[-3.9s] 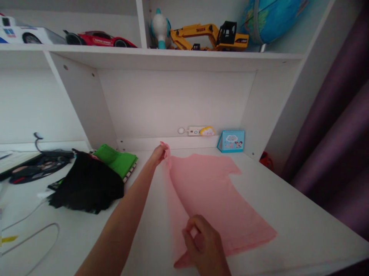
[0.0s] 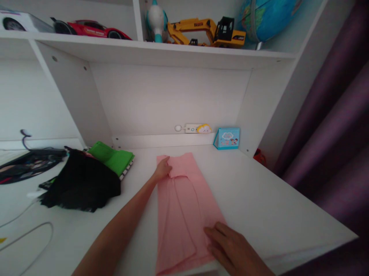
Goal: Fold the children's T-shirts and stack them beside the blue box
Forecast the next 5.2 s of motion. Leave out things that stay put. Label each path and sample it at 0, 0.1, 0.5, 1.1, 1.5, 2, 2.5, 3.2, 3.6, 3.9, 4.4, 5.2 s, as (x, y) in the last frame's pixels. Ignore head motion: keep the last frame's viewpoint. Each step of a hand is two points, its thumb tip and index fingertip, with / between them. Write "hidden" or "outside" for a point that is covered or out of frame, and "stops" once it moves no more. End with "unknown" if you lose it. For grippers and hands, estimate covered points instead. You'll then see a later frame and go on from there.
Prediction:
pink T-shirt with lettering: (184, 207) (184, 207) (185, 204) (185, 204) (185, 204) (185, 204) (184, 223) (181, 199) (180, 200) (178, 198) (178, 198) (180, 195)
left hand: (170, 168)/(169, 158) (170, 168)/(169, 159) (183, 174)/(181, 166) (183, 175)/(179, 166) (183, 176)/(180, 167) outside/(183, 223) (139, 254)/(153, 239) (157, 176)/(157, 177) (155, 186)/(150, 180) (156, 184)/(152, 180) (154, 198)/(148, 194) (157, 177)/(160, 170)
right hand: (213, 248)/(203, 236) (213, 244)/(204, 234) (197, 180)/(191, 173) (183, 161)/(187, 155) (215, 241)/(206, 212) (223, 253)/(208, 230) (235, 238)/(229, 239) (196, 172)/(194, 171) (193, 177)/(189, 175) (188, 182)/(184, 177) (194, 179)/(187, 175) (198, 177)/(195, 171)

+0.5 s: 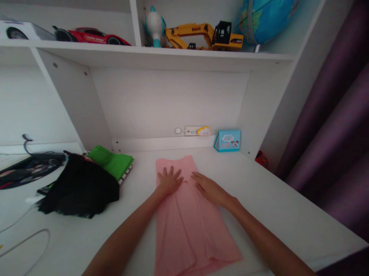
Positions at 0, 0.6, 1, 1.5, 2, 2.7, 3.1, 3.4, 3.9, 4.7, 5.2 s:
pink T-shirt with lettering: (187, 211) (187, 211) (187, 211) (187, 211) (182, 229) (180, 203) (180, 204) (177, 202) (178, 202) (179, 199) (180, 168)
left hand: (182, 178)/(180, 169) (182, 179)/(179, 169) (183, 179)/(180, 170) outside/(181, 229) (135, 263)/(150, 247) (156, 179)/(156, 181) (153, 190)/(149, 184) (154, 188)/(150, 184) (152, 203)/(147, 199) (156, 181)/(159, 173) (155, 157)/(155, 153)
right hand: (197, 184)/(191, 176) (182, 164)/(187, 157) (216, 248)/(205, 217) (224, 261)/(208, 237) (235, 246)/(230, 246) (195, 175)/(193, 174) (193, 180)/(188, 178) (188, 185)/(184, 180) (193, 183)/(186, 178) (197, 180)/(195, 174) (206, 156)/(203, 152)

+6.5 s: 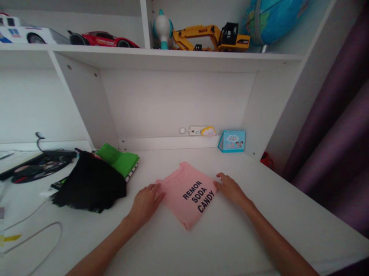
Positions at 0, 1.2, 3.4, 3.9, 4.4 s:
pink T-shirt with lettering: (189, 194) (188, 191) hidden (260, 183) (260, 183)
black T-shirt with round colorful print: (91, 183) (91, 183) (91, 183) (97, 184) (176, 193)
left hand: (162, 193)/(161, 186) (165, 169)/(164, 163) (151, 187)/(155, 184) (85, 172)/(79, 175) (177, 143)/(177, 146)
right hand: (217, 182)/(215, 178) (202, 166)/(202, 162) unknown

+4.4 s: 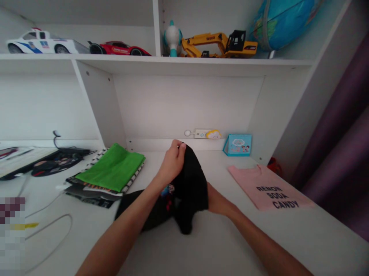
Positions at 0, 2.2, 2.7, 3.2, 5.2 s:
black T-shirt with round colorful print: (182, 192) (189, 214) stops
green T-shirt: (112, 168) hidden (119, 198) stops
gray and white striped T-shirt: (101, 192) (101, 192) (91, 167) (114, 153) (108, 163)
right hand: (192, 194)/(187, 172) (221, 191)/(215, 190) (194, 192)/(191, 193) (215, 190)/(211, 188) (208, 194)/(204, 193)

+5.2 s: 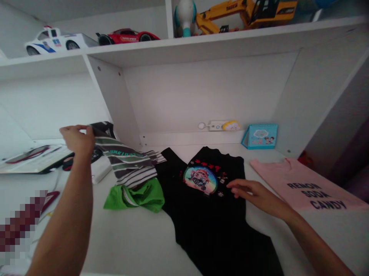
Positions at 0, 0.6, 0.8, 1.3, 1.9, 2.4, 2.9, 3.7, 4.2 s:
black T-shirt with round colorful print: (212, 211) (212, 211) (212, 211) (212, 211) (212, 211) (212, 211) (212, 211) (217, 140) (224, 91)
green T-shirt: (137, 197) (137, 197) (137, 197) (137, 197) (144, 192) (118, 201) (113, 203) stops
gray and white striped T-shirt: (127, 159) (111, 179) (111, 179) (111, 179) (92, 189) (77, 199) (85, 199) stops
black T-shirt with orange and white print: (170, 165) (172, 163) (168, 163) (116, 158) (121, 167) (109, 173) (101, 177) stops
left hand: (95, 127)/(93, 129) (173, 166)/(173, 167) (162, 149)/(160, 150) (72, 161)/(62, 158) (130, 171)/(134, 162) (112, 180)/(112, 169) (188, 242)/(193, 208) (167, 133)/(165, 130) (96, 27)/(119, 52)
right hand: (233, 191)/(227, 190) (231, 196)/(224, 194) (234, 196)/(226, 194) (229, 196)/(223, 196) (234, 197)/(227, 196) (236, 197)/(229, 196) (243, 275)/(232, 257) (293, 89)/(281, 87) unknown

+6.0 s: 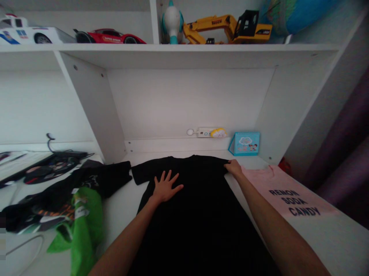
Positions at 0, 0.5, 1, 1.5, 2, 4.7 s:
black T-shirt with round colorful print: (196, 213) (195, 211) (187, 204) (187, 204) (187, 204) (208, 211)
right hand: (223, 163)/(225, 163) (225, 161)/(224, 159) (202, 160)/(203, 158) (187, 162)/(194, 156) (181, 167)/(186, 160) unknown

